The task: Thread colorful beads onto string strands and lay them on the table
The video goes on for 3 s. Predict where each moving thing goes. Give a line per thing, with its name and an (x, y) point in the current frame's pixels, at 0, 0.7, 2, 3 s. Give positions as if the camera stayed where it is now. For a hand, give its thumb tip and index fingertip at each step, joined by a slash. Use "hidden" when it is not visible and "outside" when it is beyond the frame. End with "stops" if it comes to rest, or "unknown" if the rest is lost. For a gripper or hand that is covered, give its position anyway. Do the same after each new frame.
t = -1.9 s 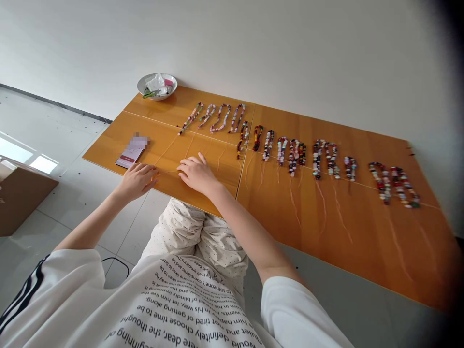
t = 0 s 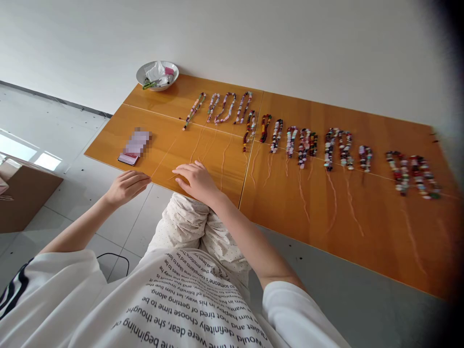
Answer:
left hand: (146, 184)/(151, 183) (148, 171)/(154, 168) (178, 166)/(179, 151) (148, 105)/(151, 109)
right hand: (177, 178)/(171, 173) (172, 145)/(171, 143) (177, 151)/(164, 161) (177, 117)/(170, 140)

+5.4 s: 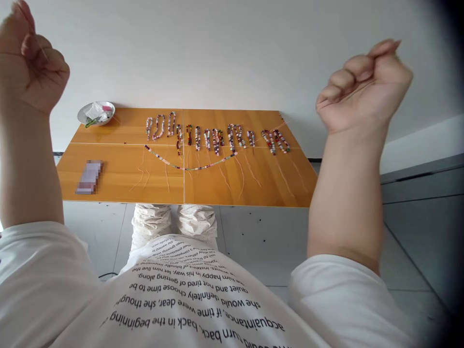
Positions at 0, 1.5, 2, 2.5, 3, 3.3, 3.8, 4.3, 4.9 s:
multicolored bead strand with green and pink beads on thin string: (190, 170) (190, 158) (189, 160) (189, 161) (189, 161) (189, 163) (189, 163) (188, 166) (187, 169)
left hand: (41, 9)/(36, 15) (192, 100)/(189, 102) (191, 118)/(186, 123) (187, 127)/(181, 130) (181, 123)/(172, 128) (179, 128)/(177, 131) (181, 125)/(172, 129) (175, 145)/(173, 147) (162, 199)/(162, 202)
right hand: (381, 42)/(384, 56) (225, 99)/(219, 107) (217, 109)/(211, 119) (218, 109)/(220, 121) (215, 108)/(208, 116) (208, 117)/(205, 122) (206, 118)/(199, 124) (199, 143)/(194, 147) (207, 196)/(197, 195)

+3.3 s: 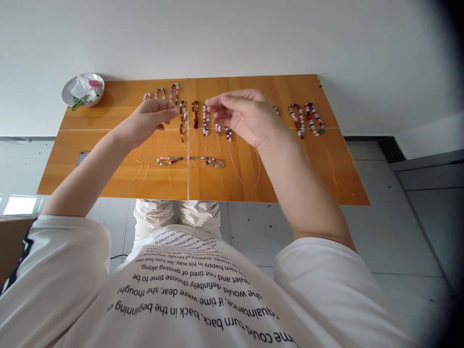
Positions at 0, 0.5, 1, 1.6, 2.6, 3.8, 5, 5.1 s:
multicolored bead strand with green and pink beads on thin string: (191, 159) (190, 159) (190, 159) (191, 158) (191, 158) (182, 160) (177, 149) (179, 147)
left hand: (178, 111)/(174, 117) (179, 108)/(168, 115) (174, 133)/(171, 136) (162, 194)/(163, 196) (165, 178)/(165, 180) (155, 158)/(151, 162) (159, 43)/(160, 69) (165, 46)/(165, 70)
right hand: (217, 95)/(212, 102) (214, 96)/(204, 106) (204, 129)/(198, 135) (212, 190)/(201, 187) (201, 182)/(198, 185) (205, 163)/(207, 168) (181, 72)/(186, 89) (182, 71)/(186, 88)

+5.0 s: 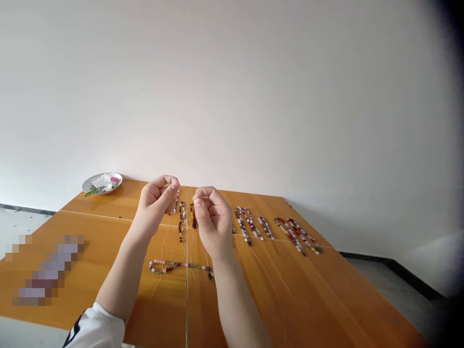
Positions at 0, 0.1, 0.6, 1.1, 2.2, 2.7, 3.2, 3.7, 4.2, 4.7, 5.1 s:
multicolored bead strand with green and pink beads on thin string: (181, 265) (184, 263) (184, 260) (183, 259) (182, 261) (189, 258) (187, 256) (187, 256) stops
left hand: (179, 181)/(176, 190) (183, 183)/(179, 192) (196, 190)/(192, 193) (197, 193)/(196, 193) (195, 188)/(193, 196) (197, 189)/(195, 196) (199, 190)/(197, 196) (198, 196)/(198, 198) (198, 196)/(201, 199) (193, 189)/(193, 193) (188, 185)/(183, 192)
right hand: (192, 199)/(194, 208) (193, 198)/(195, 208) (195, 193)/(194, 199) (195, 192)/(194, 199) (207, 188)/(193, 193) (197, 194)/(194, 195) (196, 194)/(195, 190) (201, 192)/(197, 200) (201, 192)/(202, 200) (210, 188)/(209, 194) (205, 189)/(203, 194)

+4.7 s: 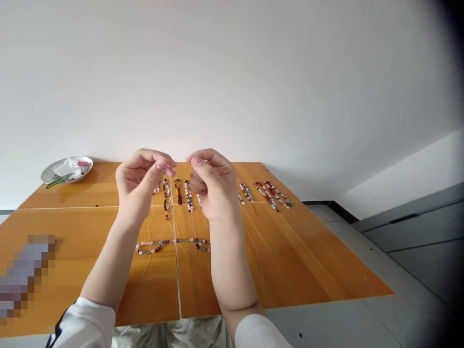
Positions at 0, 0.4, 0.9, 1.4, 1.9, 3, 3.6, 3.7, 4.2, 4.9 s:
left hand: (168, 161)/(169, 166) (160, 156)/(156, 167) (172, 160)/(169, 156) (178, 165)/(177, 161) (173, 162)/(171, 166) (177, 163)/(176, 165) (176, 162)/(181, 160) (180, 167)/(181, 166) (178, 164)/(181, 175) (174, 161)/(180, 171)
right hand: (190, 156)/(189, 165) (184, 158)/(182, 166) (174, 168)/(171, 171) (180, 167)/(174, 172) (191, 158)/(177, 176) (169, 171)/(174, 172) (182, 158)/(183, 168) stops

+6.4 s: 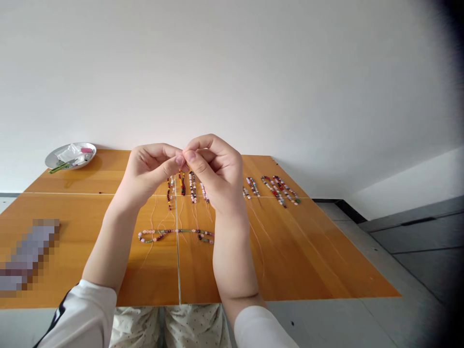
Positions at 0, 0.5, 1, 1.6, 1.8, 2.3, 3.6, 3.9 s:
left hand: (188, 158)/(190, 166) (186, 153)/(186, 161) (183, 150)/(186, 159) (173, 146)/(175, 160) (171, 145)/(171, 159) (171, 145)/(167, 159) (158, 134)/(149, 151) (161, 131)/(156, 147)
right hand: (184, 151)/(185, 158) (200, 141)/(180, 142) (193, 145)/(188, 148) (204, 138)/(201, 146) (205, 135)/(203, 148) (205, 134)/(199, 144) (194, 136)/(188, 150) (192, 138)/(186, 149)

